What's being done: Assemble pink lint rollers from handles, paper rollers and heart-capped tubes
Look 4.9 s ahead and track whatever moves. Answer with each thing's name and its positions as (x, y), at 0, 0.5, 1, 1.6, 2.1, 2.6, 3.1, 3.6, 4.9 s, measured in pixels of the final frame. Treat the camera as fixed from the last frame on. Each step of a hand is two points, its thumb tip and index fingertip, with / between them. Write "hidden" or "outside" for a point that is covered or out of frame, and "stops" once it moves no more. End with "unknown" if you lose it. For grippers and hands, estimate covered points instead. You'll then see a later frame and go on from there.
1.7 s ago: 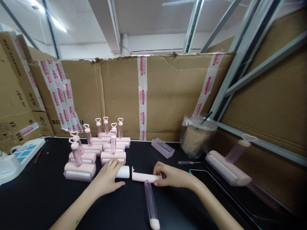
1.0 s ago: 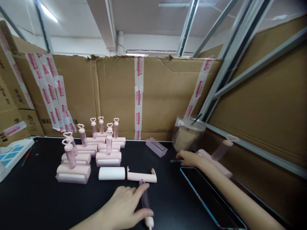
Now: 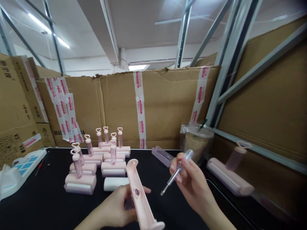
pink lint roller frame with tube handle: (139, 195) (146, 200) (144, 207) (142, 205) (141, 205) (139, 195) (140, 203) (140, 201) (139, 206)
clear-handled screwdriver: (177, 172) (168, 177) (165, 183) (164, 183) (159, 181) (160, 178) (161, 182) (157, 182) (159, 185)
left hand: (148, 219)/(148, 191) (143, 203)/(145, 212) (144, 213)/(141, 215) (145, 211)/(141, 217) (143, 211)/(138, 212) (140, 202)/(137, 201) (139, 203)/(144, 200) (140, 202)/(144, 201) (142, 215)/(144, 205)
right hand: (180, 158)/(177, 159) (168, 171)/(170, 172) (167, 177)/(168, 178) (168, 177)/(168, 179) (159, 174)/(162, 178) (162, 174)/(160, 179) (161, 175)/(160, 185) (158, 173)/(159, 184) (161, 183)/(160, 189)

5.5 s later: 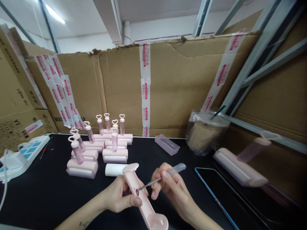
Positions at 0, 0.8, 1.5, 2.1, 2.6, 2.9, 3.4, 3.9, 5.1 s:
pink lint roller frame with tube handle: (141, 194) (146, 193) (146, 192) (146, 195) (145, 198) (142, 194) (142, 196) (142, 191) (141, 187)
clear-handled screwdriver: (163, 178) (196, 173) (179, 182) (177, 183) (172, 184) (166, 180) (173, 188) (165, 179) (161, 177)
left hand: (143, 202)/(145, 195) (145, 197)/(142, 167) (147, 202)/(148, 170) (147, 207)/(149, 190) (146, 208)/(148, 197) (144, 200)/(144, 190) (144, 205)/(145, 197) (146, 201)/(142, 188) (145, 196)/(141, 184)
right hand: (162, 170)/(158, 178) (197, 165)/(191, 172) (175, 177)/(171, 183) (175, 177)/(171, 184) (169, 179)/(166, 185) (166, 173)/(162, 181) (170, 187)/(165, 193) (163, 173)/(159, 180) (159, 170)/(156, 179)

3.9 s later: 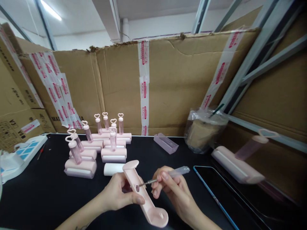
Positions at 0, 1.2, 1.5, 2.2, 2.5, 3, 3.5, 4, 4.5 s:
pink lint roller frame with tube handle: (141, 191) (140, 187) (143, 185) (145, 183) (144, 188) (144, 192) stops
clear-handled screwdriver: (164, 178) (160, 177) (174, 175) (177, 180) (175, 181) (175, 182) (177, 181) (167, 179) (171, 181)
left hand: (145, 201)/(140, 188) (144, 196)/(140, 184) (140, 191)/(146, 181) (141, 191)/(134, 154) (139, 187)/(145, 177) (142, 201)/(147, 185) (145, 198)/(148, 190) (142, 200)/(142, 191) (146, 200)/(144, 188)
right hand: (162, 173)/(158, 180) (158, 169)/(155, 179) (171, 170)/(167, 177) (171, 174)/(168, 184) (170, 174)/(167, 184) (169, 177)/(167, 187) (169, 176)/(166, 186) (164, 172)/(161, 182) (165, 175)/(161, 185)

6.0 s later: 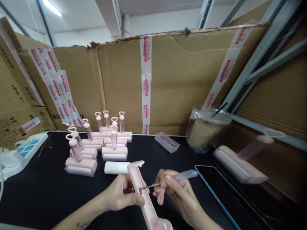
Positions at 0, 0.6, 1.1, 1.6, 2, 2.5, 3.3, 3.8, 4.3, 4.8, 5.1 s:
pink lint roller frame with tube handle: (143, 193) (142, 192) (144, 194) (145, 199) (144, 200) (146, 210) (144, 199) (142, 196) (142, 198) (142, 204) (143, 189)
clear-handled screwdriver: (169, 181) (165, 179) (170, 182) (180, 193) (179, 195) (178, 198) (177, 195) (173, 194) (169, 193) (167, 198) (187, 186)
left hand: (146, 202)/(145, 192) (146, 200)/(144, 192) (148, 209)/(148, 192) (147, 214)/(150, 193) (148, 214)/(149, 200) (152, 227)/(152, 213) (148, 214)/(149, 199) (146, 210)/(147, 198) (147, 214)/(147, 199) (146, 222)/(150, 210) (146, 215)/(149, 185)
right hand: (164, 175)/(163, 188) (163, 172)/(161, 185) (171, 176)/(165, 188) (172, 184)/(167, 194) (174, 177)/(169, 200) (170, 177)/(170, 202) (171, 175)/(167, 197) (165, 175)/(163, 197) (161, 174)/(160, 196) (159, 177)/(159, 202) (191, 162)/(173, 179)

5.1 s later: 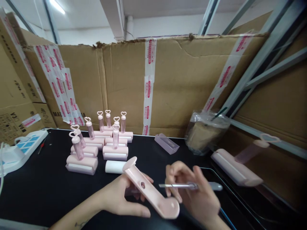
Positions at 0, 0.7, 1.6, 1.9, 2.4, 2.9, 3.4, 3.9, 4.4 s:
pink lint roller frame with tube handle: (145, 188) (150, 186) (153, 192) (142, 190) (150, 203) (149, 199) (148, 197) stops
clear-handled screwdriver: (189, 186) (168, 202) (184, 207) (229, 191) (186, 195) (190, 196) (185, 195) (181, 192) (180, 194)
left hand: (149, 213)/(151, 184) (143, 190)/(144, 187) (140, 207)/(142, 200) (141, 197)/(142, 183) (152, 218)/(150, 204) (152, 211)/(147, 202) (150, 205)/(144, 202) (148, 205)/(143, 201) (149, 209)/(141, 199)
right hand: (193, 163)/(175, 179) (150, 193)/(147, 179) (166, 215)/(152, 177) (247, 175)/(205, 174) (183, 178)/(177, 194) (182, 182)/(180, 196) (179, 181)/(177, 198) (175, 180)/(177, 202) (176, 187)/(171, 206)

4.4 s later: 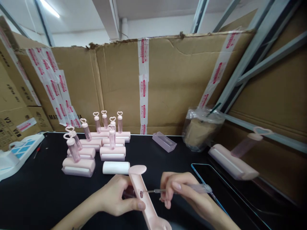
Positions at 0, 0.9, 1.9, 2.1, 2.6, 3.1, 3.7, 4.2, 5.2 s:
pink lint roller frame with tube handle: (143, 196) (141, 193) (141, 202) (141, 202) (141, 194) (144, 200) (142, 205) (142, 195) (146, 198)
clear-handled screwdriver: (177, 190) (166, 186) (170, 196) (170, 198) (171, 196) (176, 197) (168, 197) (183, 185) (182, 196)
left hand: (146, 207)/(139, 198) (144, 203)/(137, 195) (145, 214)/(143, 201) (145, 216)/(141, 205) (144, 206)/(145, 192) (145, 204)/(145, 195) (147, 215)/(151, 198) (142, 209)/(146, 181) (146, 211)/(149, 198)
right hand: (172, 183)/(168, 203) (159, 172)/(167, 197) (162, 180)/(172, 214) (163, 183)/(171, 218) (164, 183)/(169, 214) (165, 184)/(173, 217) (161, 179)/(174, 215) (178, 170)/(179, 200) (171, 181)/(177, 214)

